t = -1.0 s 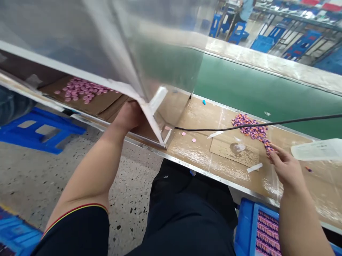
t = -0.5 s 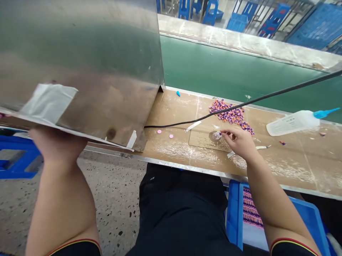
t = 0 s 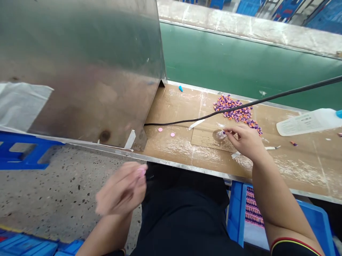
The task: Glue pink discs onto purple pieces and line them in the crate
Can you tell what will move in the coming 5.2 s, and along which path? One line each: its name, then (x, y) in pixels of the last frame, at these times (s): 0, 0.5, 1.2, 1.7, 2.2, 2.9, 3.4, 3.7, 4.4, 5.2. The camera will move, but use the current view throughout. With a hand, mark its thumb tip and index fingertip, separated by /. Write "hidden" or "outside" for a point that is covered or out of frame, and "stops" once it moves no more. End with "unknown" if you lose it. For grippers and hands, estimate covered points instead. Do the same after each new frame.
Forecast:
small purple piece: (223, 132) (227, 149) (213, 152) (216, 155) (215, 159) (212, 159) (217, 164) (208, 157) (203, 154) (207, 157)
pink disc: (143, 171) (200, 150) (207, 151) (206, 151) (206, 152) (201, 150) (198, 149) (197, 148) (198, 153) (205, 156)
left hand: (142, 174)/(135, 175) (202, 149)/(201, 145) (209, 152)/(206, 150) (208, 154)/(204, 153) (202, 156)/(212, 155) (203, 150)/(202, 149) (196, 161)/(208, 161) (197, 149)/(195, 149) (201, 154)/(199, 153) (204, 158)/(207, 155)
right hand: (226, 131)/(222, 132) (229, 149)/(224, 149) (214, 154)/(211, 151) (218, 156)/(216, 155) (215, 160)/(214, 158) (212, 160)/(212, 158) (222, 165)/(219, 164) (207, 159)/(208, 156) (204, 158)/(203, 155) (207, 160)/(209, 156)

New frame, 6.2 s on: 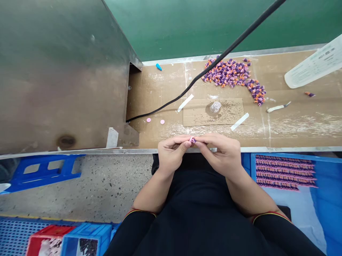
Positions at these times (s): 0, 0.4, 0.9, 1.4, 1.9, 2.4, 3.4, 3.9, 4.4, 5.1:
small purple piece: (193, 141) (223, 103) (216, 104) (187, 136) (187, 137) (187, 137) (190, 138) (204, 136) (254, 128) outside
pink disc: (190, 142) (181, 137) (175, 134) (185, 134) (185, 136) (185, 135) (189, 136) (202, 136) (251, 130) outside
left hand: (193, 141)/(192, 139) (181, 137)/(181, 136) (173, 134)/(176, 135) (182, 134)/(184, 135) (183, 137)/(184, 137) (184, 139)/(186, 138) (189, 141)/(189, 138) (190, 138)/(195, 138) (191, 133)/(194, 136) (211, 132)/(210, 137)
right hand: (196, 142)/(190, 143) (225, 103)/(220, 104) (219, 103)/(214, 105) (191, 138)/(186, 136) (190, 139)/(185, 139) (189, 139)/(184, 139) (192, 140)/(187, 139) (207, 138)/(202, 137) (257, 129)/(247, 125) outside

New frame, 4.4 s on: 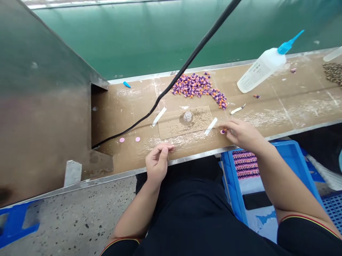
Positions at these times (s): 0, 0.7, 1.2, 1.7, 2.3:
small purple piece: (224, 131) (305, 156) hidden hidden hidden
pink disc: (222, 132) (302, 157) hidden hidden hidden
left hand: (167, 147)/(172, 149) (186, 143)/(187, 147) stops
right hand: (226, 131)/(218, 129) (298, 156)/(297, 154) (271, 169)/(276, 170) (269, 169)/(273, 169) (268, 169)/(272, 169)

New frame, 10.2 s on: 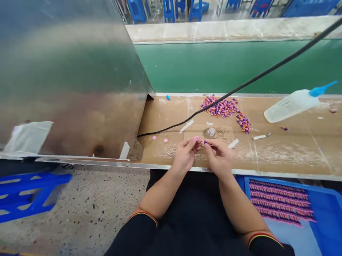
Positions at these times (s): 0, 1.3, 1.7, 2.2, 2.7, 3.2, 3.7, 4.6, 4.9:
small purple piece: (204, 142) (197, 149) (198, 149) (213, 146) (245, 147) (319, 180) (310, 225) hidden hidden
pink disc: (197, 139) (195, 147) (196, 148) (210, 145) (242, 149) (315, 181) (307, 225) hidden hidden
left hand: (197, 138)/(197, 140) (195, 149)/(198, 148) (196, 150)/(198, 148) (194, 150)/(197, 142) (192, 148)/(195, 145) (200, 147)/(198, 146) (206, 148)/(203, 148) (207, 149)/(204, 149) (204, 149)/(202, 149)
right hand: (206, 143)/(203, 142) (200, 151)/(194, 149) (200, 151)/(196, 149) (217, 148)/(212, 145) (248, 150)/(241, 142) (312, 181)/(308, 177) (311, 227)/(305, 223) (294, 243)/outside (277, 237)/outside

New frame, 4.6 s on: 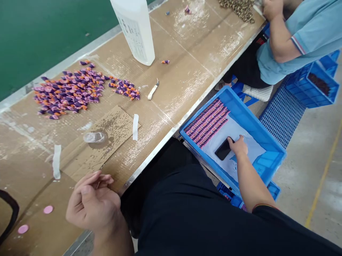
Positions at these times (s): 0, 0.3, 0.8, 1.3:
left hand: (94, 182)/(99, 179) (92, 184)/(98, 180) (87, 189)/(93, 184) (89, 188)/(94, 183)
right hand: (229, 137)/(240, 135) (222, 143)/(239, 142) (222, 143)/(240, 142) (223, 142)/(236, 143)

